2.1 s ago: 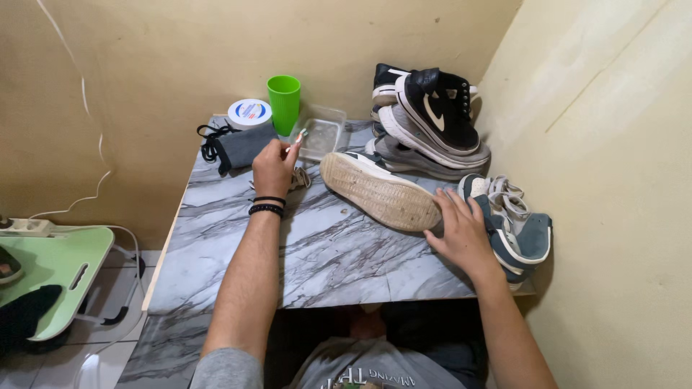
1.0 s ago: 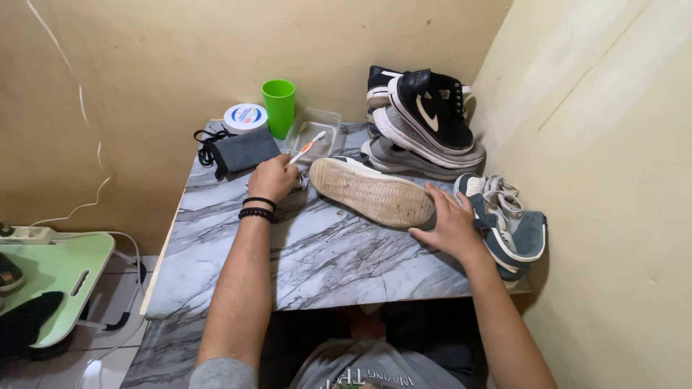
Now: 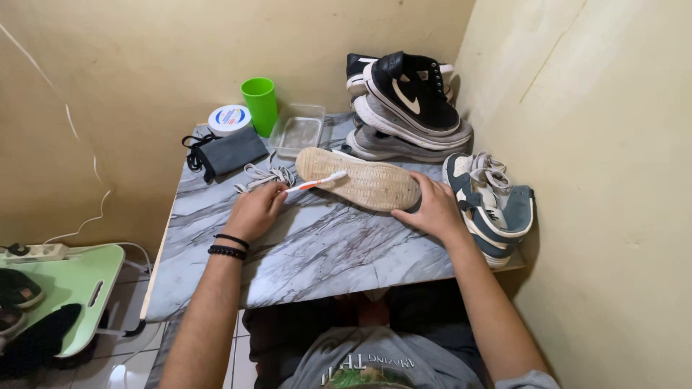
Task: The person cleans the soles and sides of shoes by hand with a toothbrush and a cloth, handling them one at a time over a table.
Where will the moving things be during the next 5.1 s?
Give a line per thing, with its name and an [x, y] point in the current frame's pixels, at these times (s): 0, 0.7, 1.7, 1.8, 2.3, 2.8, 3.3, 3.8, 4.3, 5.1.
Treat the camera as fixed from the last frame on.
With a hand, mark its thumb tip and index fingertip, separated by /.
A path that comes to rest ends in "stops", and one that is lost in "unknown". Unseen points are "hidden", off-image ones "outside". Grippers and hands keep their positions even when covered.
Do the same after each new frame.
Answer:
orange and white toothbrush: [311, 185] [325, 194] [279, 181] [290, 189] [282, 184] [289, 170] [308, 190] [268, 166] [274, 146] [281, 137]
left hand: [285, 194]/[286, 190] [306, 200]/[293, 206] [264, 191]/[255, 200] [272, 194]/[264, 202] [265, 191]/[255, 203] [272, 180]/[265, 189] [291, 194]/[279, 202] [255, 178]/[252, 189] [264, 142]/[256, 135] [287, 151]/[277, 144]

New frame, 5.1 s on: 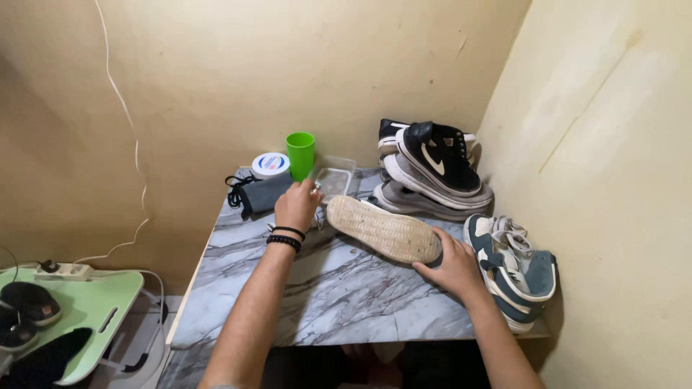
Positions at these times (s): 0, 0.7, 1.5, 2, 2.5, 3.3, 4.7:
dark gray cloth: [263, 194] [275, 190] [266, 185] [321, 188] [344, 201] [387, 228] [429, 252]
left hand: [321, 196]/[312, 189] [274, 186]/[263, 179] [262, 194]/[248, 193] [321, 207]/[306, 201] [342, 218]/[342, 197] [376, 246]/[384, 225] [425, 287]/[429, 238]
right hand: [416, 265]/[435, 227] [416, 266]/[434, 229] [417, 265]/[435, 229] [415, 265]/[434, 227] [415, 265]/[431, 227] [418, 265]/[433, 228] [439, 271]/[420, 233]

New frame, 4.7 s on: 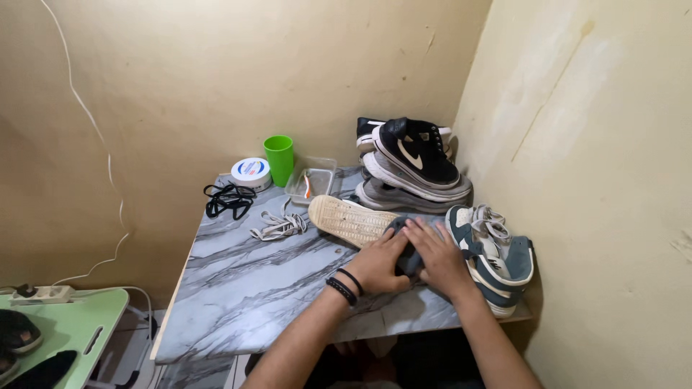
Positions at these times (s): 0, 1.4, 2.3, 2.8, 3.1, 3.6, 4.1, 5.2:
unlaced teal and white sneaker: [367, 225] [366, 226] [352, 223] [363, 218] [356, 186] [304, 165] [305, 163] [314, 167]
dark gray cloth: [408, 246] [404, 245] [373, 234] [402, 242] [399, 235] [345, 206] [309, 252] [321, 280]
left hand: [409, 281]/[412, 232] [350, 245]/[349, 202] [347, 246]/[347, 202] [343, 237]/[343, 197] [336, 222]/[317, 182] [303, 198]/[284, 181] [296, 197]/[285, 179] [305, 200]/[290, 182]
right hand: [423, 264]/[402, 228] [424, 260]/[414, 236] [368, 235]/[368, 225] [395, 242]/[398, 231] [410, 254]/[405, 235] [355, 216]/[355, 203] [323, 264]/[322, 257] [334, 292]/[331, 282]

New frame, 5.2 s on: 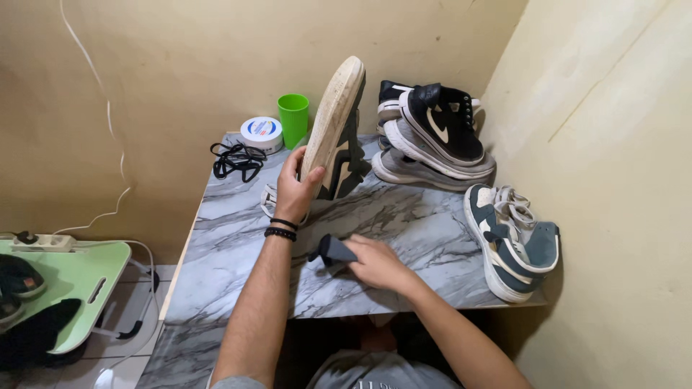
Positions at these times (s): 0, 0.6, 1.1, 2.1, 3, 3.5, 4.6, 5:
unlaced teal and white sneaker: [337, 132] [346, 136] [340, 135] [352, 152] [378, 196] [372, 197] [362, 190] [367, 196]
dark gray cloth: [335, 252] [422, 220] [309, 239] [315, 256] [338, 264] [351, 262] [407, 204] [330, 188]
left hand: [326, 168]/[309, 146] [334, 171]/[315, 148] [329, 168]/[311, 148] [339, 185]/[316, 153] [359, 206]/[352, 168] [350, 279]/[371, 256] [402, 214]/[407, 193] [328, 193]/[329, 178]
right hand: [349, 265]/[345, 254] [422, 241]/[428, 238] [314, 253]/[319, 249] [328, 272]/[320, 250] [387, 225]/[386, 205] [402, 216]/[422, 176] [406, 225]/[419, 196] [399, 224]/[413, 199]

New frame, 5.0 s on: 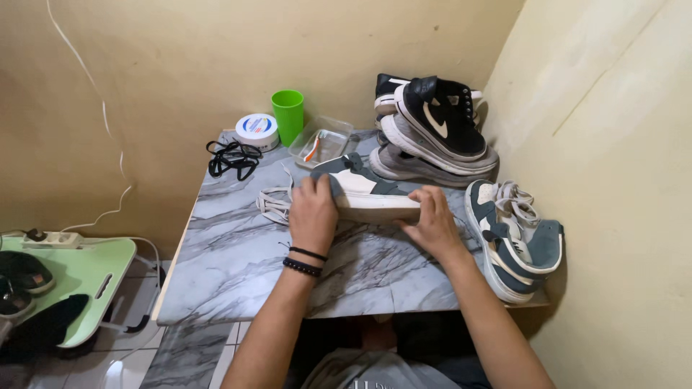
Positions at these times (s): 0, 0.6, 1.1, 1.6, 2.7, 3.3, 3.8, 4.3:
dark gray cloth: [325, 187] [397, 198] [340, 188] [362, 206] [358, 203] [415, 202] [329, 187] [420, 205]
left hand: [323, 193]/[324, 176] [391, 206]/[401, 180] [343, 197]/[343, 183] [357, 186]/[361, 164] [359, 199]/[360, 169] [413, 210]/[424, 189] [331, 190]/[333, 180] [416, 223]/[426, 187]
right hand: [398, 222]/[412, 196] [401, 224]/[417, 193] [400, 221]/[415, 195] [402, 221]/[417, 194] [401, 221]/[415, 191] [409, 218]/[439, 176] [405, 214]/[434, 174] [409, 222]/[429, 175]

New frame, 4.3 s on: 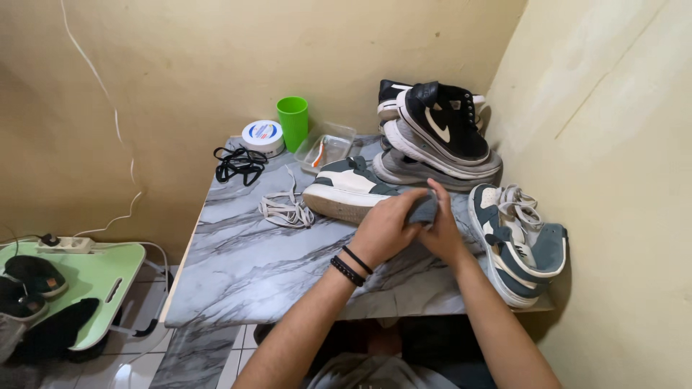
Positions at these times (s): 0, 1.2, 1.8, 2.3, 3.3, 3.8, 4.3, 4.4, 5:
dark gray cloth: [422, 209] [413, 194] [426, 214] [405, 185] [444, 241] [437, 233] [419, 210] [424, 217] [439, 234]
left hand: [418, 226]/[427, 190] [339, 190]/[335, 172] [338, 190]/[339, 178] [337, 191]/[337, 179] stops
right hand: [412, 226]/[431, 179] [369, 209]/[369, 200] [441, 222]/[427, 203] [371, 209]/[358, 197] [449, 233]/[450, 216] [445, 235]/[441, 204] [429, 218]/[419, 188] [433, 228]/[431, 193] [445, 233]/[443, 209]

